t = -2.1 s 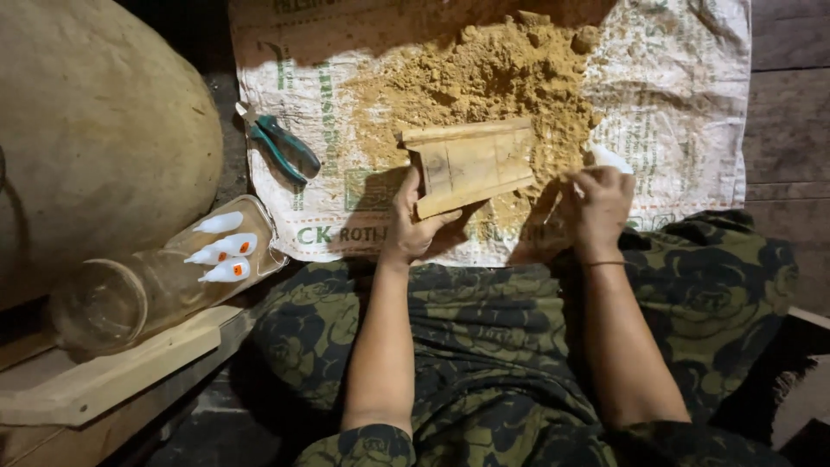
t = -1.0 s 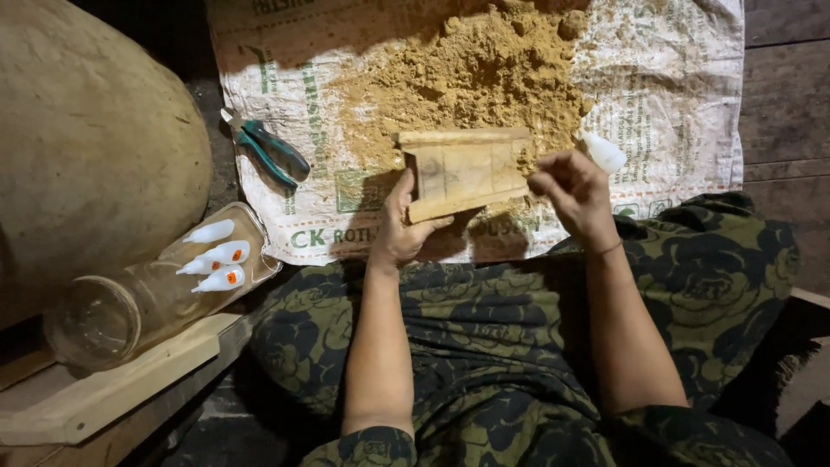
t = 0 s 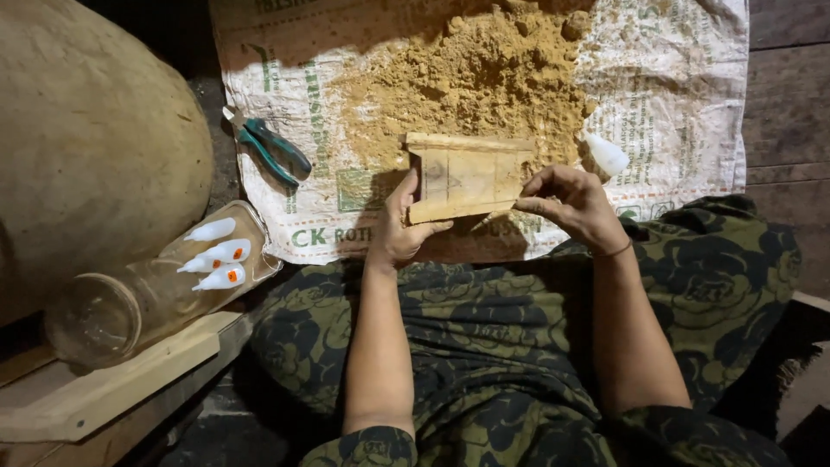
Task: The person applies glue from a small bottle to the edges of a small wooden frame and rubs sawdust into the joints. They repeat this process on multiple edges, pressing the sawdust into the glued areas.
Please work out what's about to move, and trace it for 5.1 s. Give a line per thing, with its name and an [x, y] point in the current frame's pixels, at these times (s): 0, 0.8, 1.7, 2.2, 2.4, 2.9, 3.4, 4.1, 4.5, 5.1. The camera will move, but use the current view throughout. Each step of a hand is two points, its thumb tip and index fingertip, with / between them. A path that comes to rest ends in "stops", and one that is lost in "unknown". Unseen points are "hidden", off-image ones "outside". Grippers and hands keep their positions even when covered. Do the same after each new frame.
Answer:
small wooden box frame: [467, 176] [473, 179] [464, 168] [469, 174] [469, 173] [477, 177] [478, 177] [472, 171] [470, 165] [453, 161]
left hand: [435, 224]/[419, 172] [434, 228]/[418, 170] [433, 220]/[415, 170] [438, 224]/[419, 170] [438, 224]/[418, 170] [442, 227]/[425, 172] [448, 226]/[430, 168] [450, 224]/[430, 169] [450, 218]/[429, 165] [449, 211]/[424, 161]
right hand: [517, 205]/[524, 190] [514, 209]/[533, 176] [533, 192]/[535, 187] [507, 205]/[519, 195] [511, 195]/[522, 183] [515, 187]/[531, 174] [511, 181]/[527, 169] [502, 185]/[546, 140] [449, 226]/[443, 205] [537, 170]/[538, 164]

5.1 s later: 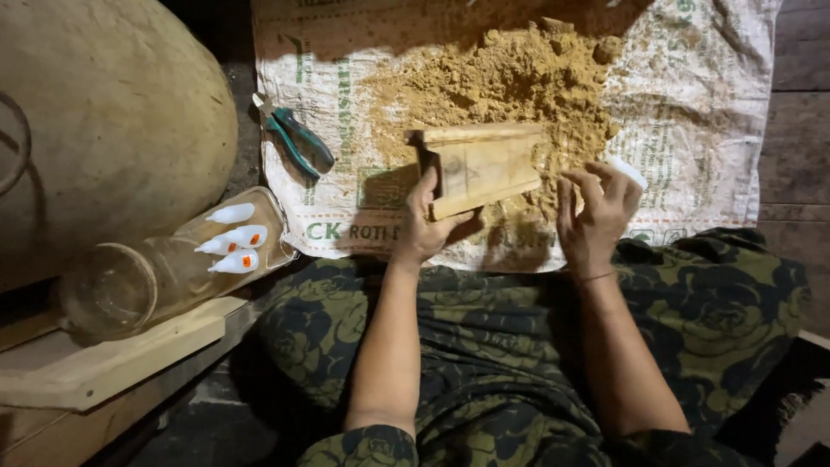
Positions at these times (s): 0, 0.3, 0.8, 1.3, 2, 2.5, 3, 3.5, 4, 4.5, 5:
small wooden box frame: [481, 169] [481, 167] [495, 174] [499, 182] [503, 176] [495, 172] [484, 168] [486, 169] [497, 176] stops
left hand: [472, 217]/[453, 165] [457, 218]/[437, 170] [464, 224]/[447, 172] [466, 231]/[453, 175] [458, 228]/[446, 174] [475, 217]/[457, 165] [474, 218]/[452, 168] [459, 219]/[440, 171] [468, 228]/[451, 174] stops
right hand: [563, 185]/[563, 179] [553, 201]/[557, 199] [516, 202]/[532, 195] [522, 192]/[555, 167] [561, 184]/[580, 160] [489, 221]/[494, 194] [514, 207]/[506, 199] [562, 203]/[565, 201] [488, 210]/[501, 200] [493, 198]/[521, 185] [505, 186]/[520, 175]

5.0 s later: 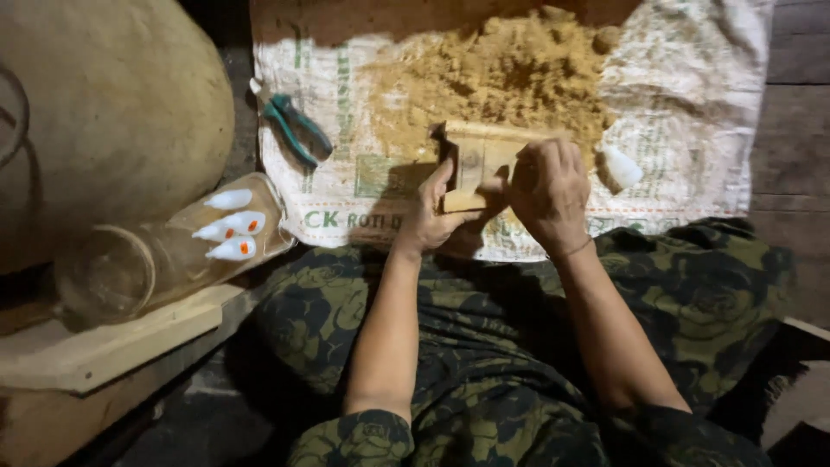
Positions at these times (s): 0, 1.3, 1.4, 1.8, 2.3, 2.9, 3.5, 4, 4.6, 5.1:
small wooden box frame: [497, 163] [453, 197] [464, 206] [496, 183] [506, 177] [496, 176] [504, 178] [505, 177] [508, 175] [504, 170]
small white glue bottle: [621, 167] [587, 185] [586, 186] [554, 240] [515, 239] [523, 225] [524, 228] [522, 227] [577, 234] [494, 275]
left hand: [467, 217]/[455, 163] [468, 241]/[428, 201] [476, 247]/[438, 205] [500, 235]/[467, 190] [512, 226]/[475, 177] [488, 225]/[458, 182] [505, 225]/[467, 174] [488, 227]/[457, 184] [494, 219]/[474, 179] [486, 226]/[459, 177]
right hand: [506, 174]/[522, 163] [559, 196]/[570, 185] [568, 191]/[579, 180] [527, 241]/[543, 228] [518, 248]/[524, 222] [508, 235]/[524, 218] [512, 232]/[524, 217] [515, 229]/[524, 216] [547, 237]/[568, 215] [479, 274]/[480, 254]

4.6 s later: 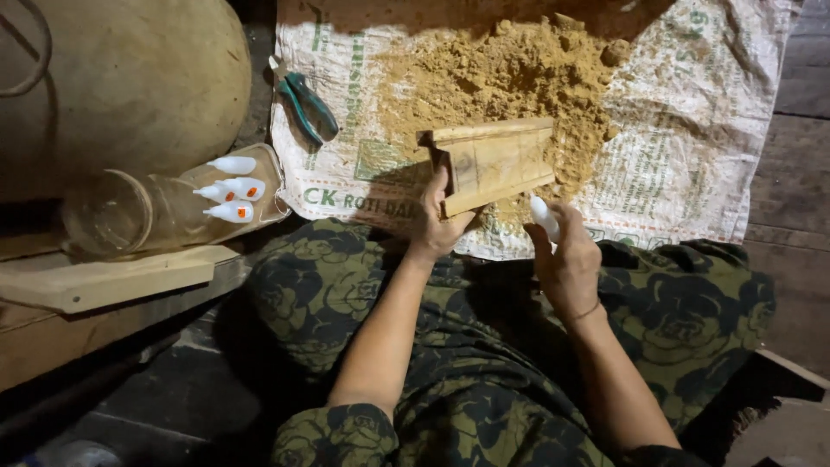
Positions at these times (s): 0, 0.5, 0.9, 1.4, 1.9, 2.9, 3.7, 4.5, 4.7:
small white glue bottle: [545, 218] [462, 244] [518, 224] [483, 226] [464, 230] [460, 230] [467, 228] [490, 221] [495, 219]
left hand: [479, 206]/[461, 164] [474, 215]/[452, 165] [484, 210]/[460, 160] [473, 210]/[445, 165] [470, 222]/[448, 165] [463, 213]/[449, 160] [468, 211]/[445, 164] [479, 199]/[454, 153] [475, 201]/[451, 158]
right hand: [525, 225]/[545, 204] [451, 251]/[452, 231] [502, 231]/[514, 213] [482, 232]/[487, 217] [466, 232]/[467, 219] [462, 233]/[464, 222] [470, 229]/[470, 220] [492, 221]/[494, 216] [495, 218]/[499, 213]

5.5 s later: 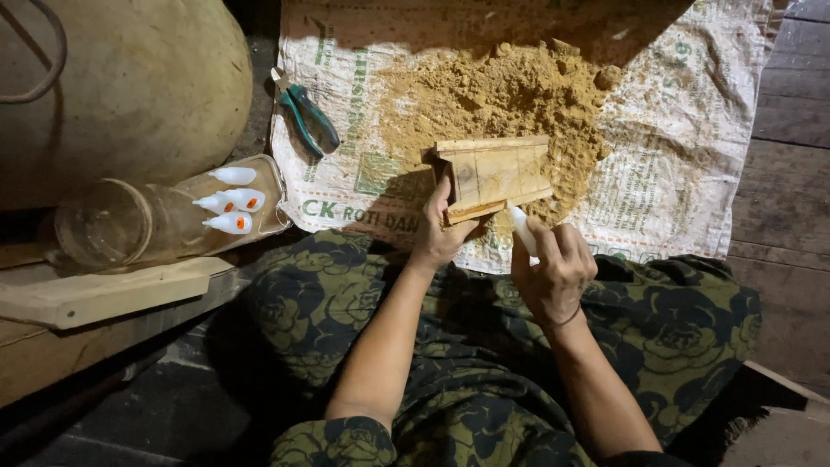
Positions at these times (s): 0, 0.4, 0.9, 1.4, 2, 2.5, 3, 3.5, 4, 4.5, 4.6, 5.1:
small wooden box frame: [494, 176] [493, 177] [494, 177] [492, 178] [490, 179] [480, 177] [417, 126] [405, 144] [483, 143] [540, 162] [544, 159] [489, 174]
small white glue bottle: [523, 230] [530, 229] [540, 227] [547, 225] [554, 221] [583, 207] [604, 202] [613, 192] hidden hidden hidden [614, 189]
left hand: [479, 220]/[451, 170] [480, 222]/[450, 174] [476, 224]/[446, 177] [473, 227]/[447, 176] [477, 227]/[444, 175] [461, 224]/[445, 177] [431, 187]/[423, 144] [381, 135]/[393, 136] [457, 206]/[439, 203] [470, 197]/[467, 170] [462, 197]/[457, 173] [401, 160]/[418, 178]
right hand: [523, 228]/[528, 224] [535, 228]/[535, 222] [543, 224]/[545, 220] [547, 223]/[553, 218] [556, 221]/[562, 217] [571, 212]/[592, 206] [594, 198]/[610, 202] [604, 197]/[623, 188] [628, 196]/[633, 180] [586, 179]/[582, 188] [595, 186]/[588, 195] [539, 187]/[532, 201]

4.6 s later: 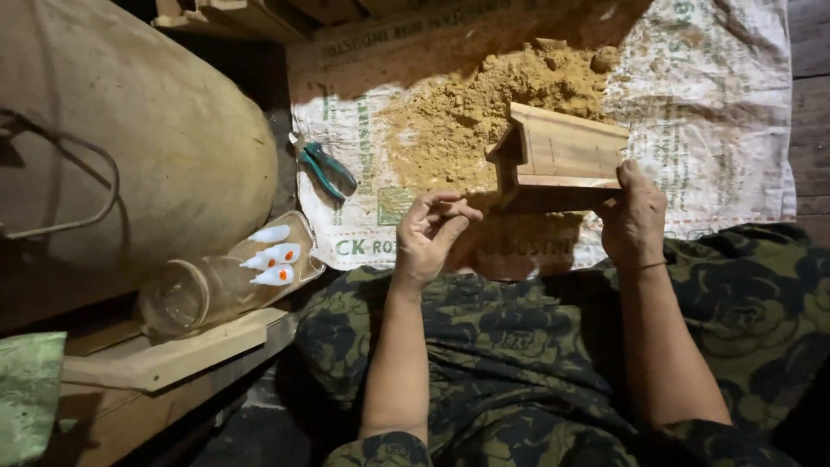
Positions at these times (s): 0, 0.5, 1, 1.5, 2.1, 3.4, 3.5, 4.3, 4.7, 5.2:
small wooden box frame: [560, 158] [504, 186] [470, 185] [465, 174] [481, 180] [480, 186] [484, 187] [477, 176] [480, 177] [486, 180]
left hand: [468, 219]/[459, 197] [407, 195]/[430, 206] [438, 209]/[442, 205] [444, 194]/[432, 218] [454, 198]/[448, 212] [463, 192]/[454, 210] [459, 198]/[449, 216] [446, 189]/[432, 179] [444, 196]/[438, 181] [448, 196]/[449, 191]
right hand: [621, 175]/[615, 185] [558, 189]/[554, 204] [558, 126]/[562, 117] [542, 142]/[545, 141] [528, 198]/[537, 185] [535, 209]/[547, 186] [531, 212]/[547, 187] [557, 180]/[564, 180] [532, 189]/[536, 188] [518, 200]/[546, 177]

